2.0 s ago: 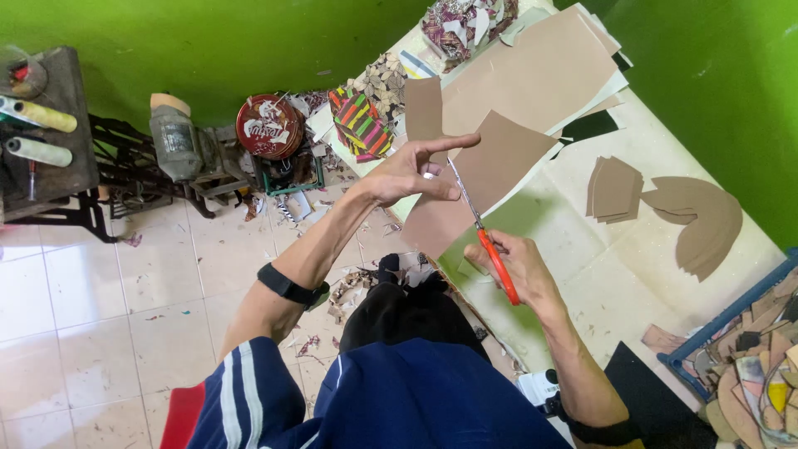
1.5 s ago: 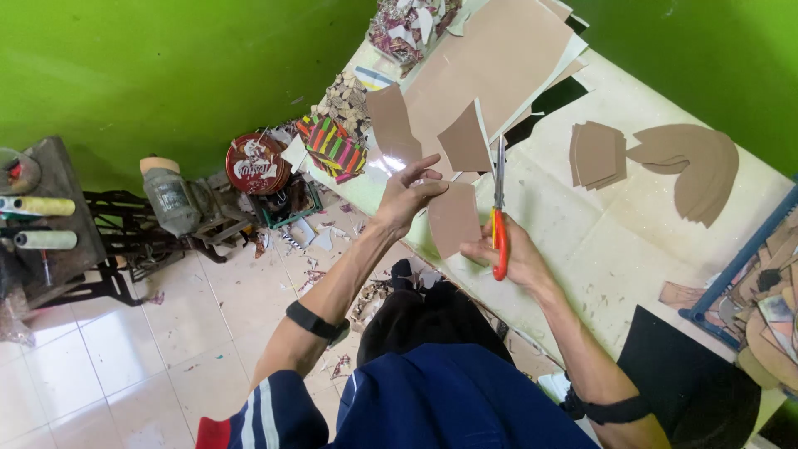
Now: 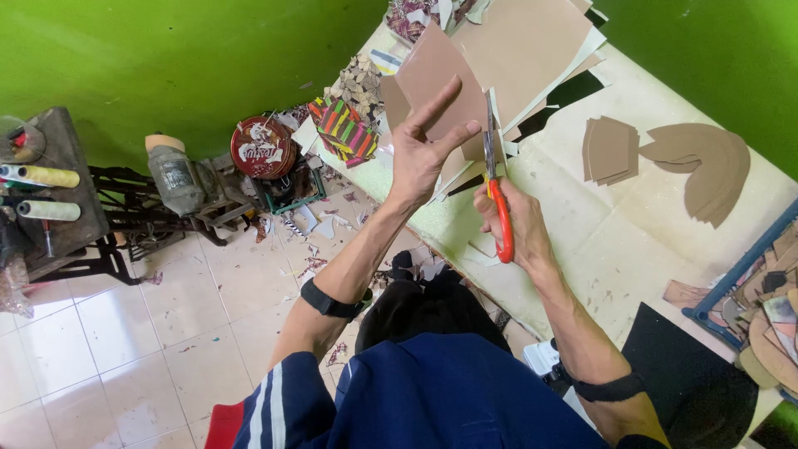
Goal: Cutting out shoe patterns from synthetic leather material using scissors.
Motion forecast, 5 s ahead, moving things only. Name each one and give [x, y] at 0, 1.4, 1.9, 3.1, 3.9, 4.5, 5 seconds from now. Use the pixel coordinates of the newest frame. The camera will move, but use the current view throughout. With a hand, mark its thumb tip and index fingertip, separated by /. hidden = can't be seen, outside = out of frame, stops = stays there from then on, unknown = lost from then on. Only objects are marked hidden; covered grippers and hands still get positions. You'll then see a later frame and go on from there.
orange-handled scissors: [493, 178] [481, 179] [563, 154] [521, 191] [481, 217] stops
small tan leather piece: [438, 82] [427, 107] [471, 173] [448, 170] [423, 175] stops
left hand: [475, 133]/[458, 83] [457, 157]/[444, 105] [452, 194]/[455, 136] [459, 165]/[463, 139] [437, 178]/[449, 160] [434, 178]/[447, 160] [435, 184]/[449, 167]
right hand: [474, 195]/[480, 201] [463, 200]/[479, 215] [508, 172]/[526, 172] [500, 207]/[502, 214] [465, 237]/[477, 243] [465, 239]/[487, 248] [468, 238]/[479, 250]

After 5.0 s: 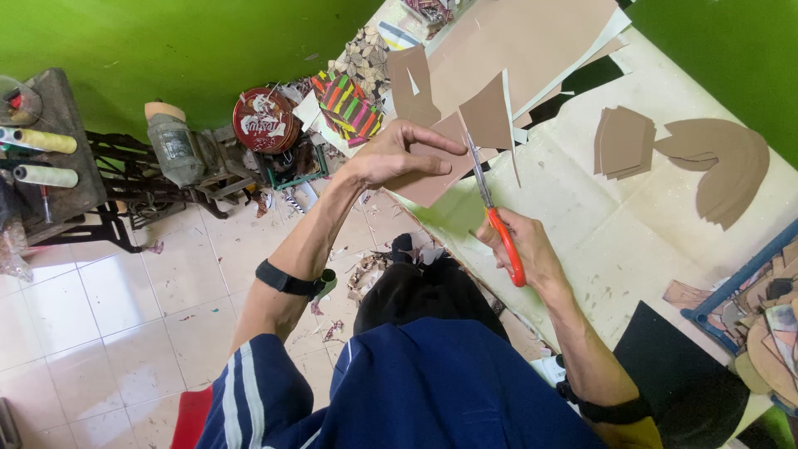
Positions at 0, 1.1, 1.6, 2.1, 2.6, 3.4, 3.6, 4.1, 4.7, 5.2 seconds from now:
orange-handled scissors: [490, 207] [487, 229] [547, 204] [690, 152] [616, 186] [497, 189] [484, 186] [462, 178] [466, 189] [467, 175]
small tan leather piece: [431, 163] [437, 212] [479, 209] [609, 143] [612, 136] stops
tan leather piece with white edge: [489, 115] [489, 115] [489, 115] [489, 115] [496, 110] [437, 19] [399, 22] [384, 74] [385, 71] [406, 93]
left hand: [446, 170]/[462, 152] [448, 210]/[465, 190] [480, 191]/[482, 157] [466, 133]/[449, 114] [479, 141]/[459, 108] [449, 61]/[415, 10] [445, 84]/[390, 1] [433, 125]/[383, 48] [420, 118]/[397, 53] [436, 141]/[416, 72]
right hand: [477, 228]/[488, 240] [470, 245]/[484, 259] [503, 222]/[518, 220] [633, 162]/[650, 163] [592, 203]/[609, 200] [472, 225]/[491, 200] [461, 208]/[473, 205] [438, 202]/[454, 203] [441, 211]/[471, 225] [449, 198]/[463, 208]

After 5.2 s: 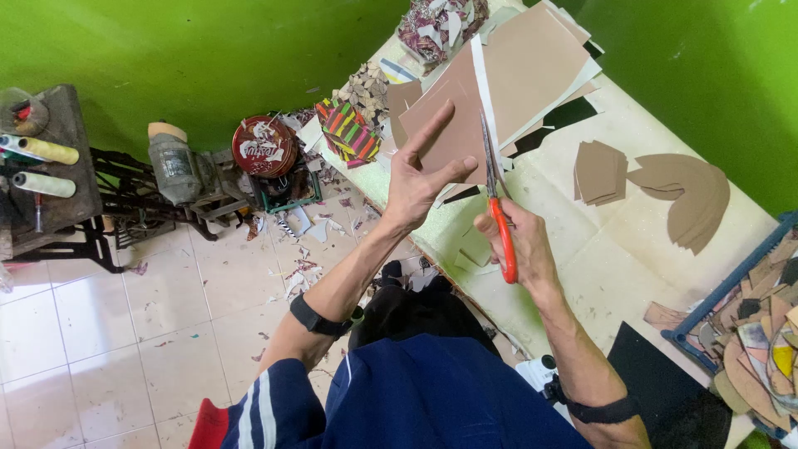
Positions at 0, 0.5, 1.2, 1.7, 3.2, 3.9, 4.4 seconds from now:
orange-handled scissors: [493, 197] [502, 194] [517, 189] [569, 174] [494, 196] [486, 197] [490, 190]
tan leather piece with white edge: [451, 121] [464, 135] [489, 152] [485, 189] [435, 109] [427, 119] [434, 126]
left hand: [470, 165]/[452, 106] [481, 171]/[465, 115] [497, 196]/[488, 136] [482, 213]/[472, 119] [474, 149]/[460, 106] [466, 150]/[455, 111] [471, 164]/[460, 123]
right hand: [479, 216]/[486, 227] [487, 213]/[490, 220] [497, 210]/[507, 214] [517, 195]/[531, 202] [475, 216]/[483, 224] [467, 219]/[476, 226] [468, 210]/[485, 223]

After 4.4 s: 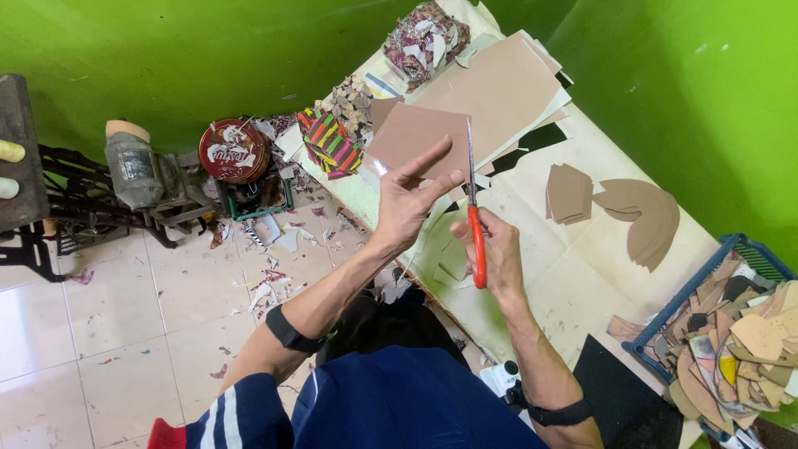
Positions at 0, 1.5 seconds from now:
left hand: [456, 180]/[447, 141] [436, 175]/[430, 128]
right hand: [452, 224]/[467, 237] [449, 242]/[469, 254]

